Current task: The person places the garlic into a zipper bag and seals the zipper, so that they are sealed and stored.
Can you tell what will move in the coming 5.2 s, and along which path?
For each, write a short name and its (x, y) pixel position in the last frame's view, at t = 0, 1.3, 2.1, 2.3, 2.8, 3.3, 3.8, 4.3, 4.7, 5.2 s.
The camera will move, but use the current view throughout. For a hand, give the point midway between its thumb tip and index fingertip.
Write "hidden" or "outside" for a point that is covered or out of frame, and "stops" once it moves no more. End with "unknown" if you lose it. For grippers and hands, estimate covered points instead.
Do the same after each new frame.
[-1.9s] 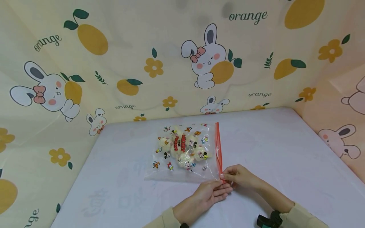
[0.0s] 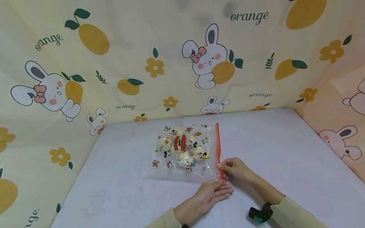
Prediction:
right hand: (221, 169) (220, 159) (221, 155) (221, 151) (220, 148) (220, 145) (219, 142) (219, 140) (219, 139) (219, 137)

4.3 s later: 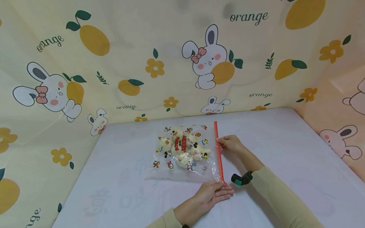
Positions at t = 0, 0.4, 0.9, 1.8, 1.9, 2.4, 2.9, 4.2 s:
right hand: (219, 140) (219, 139) (219, 137) (219, 133) (219, 133) (219, 131) (219, 130) (219, 125)

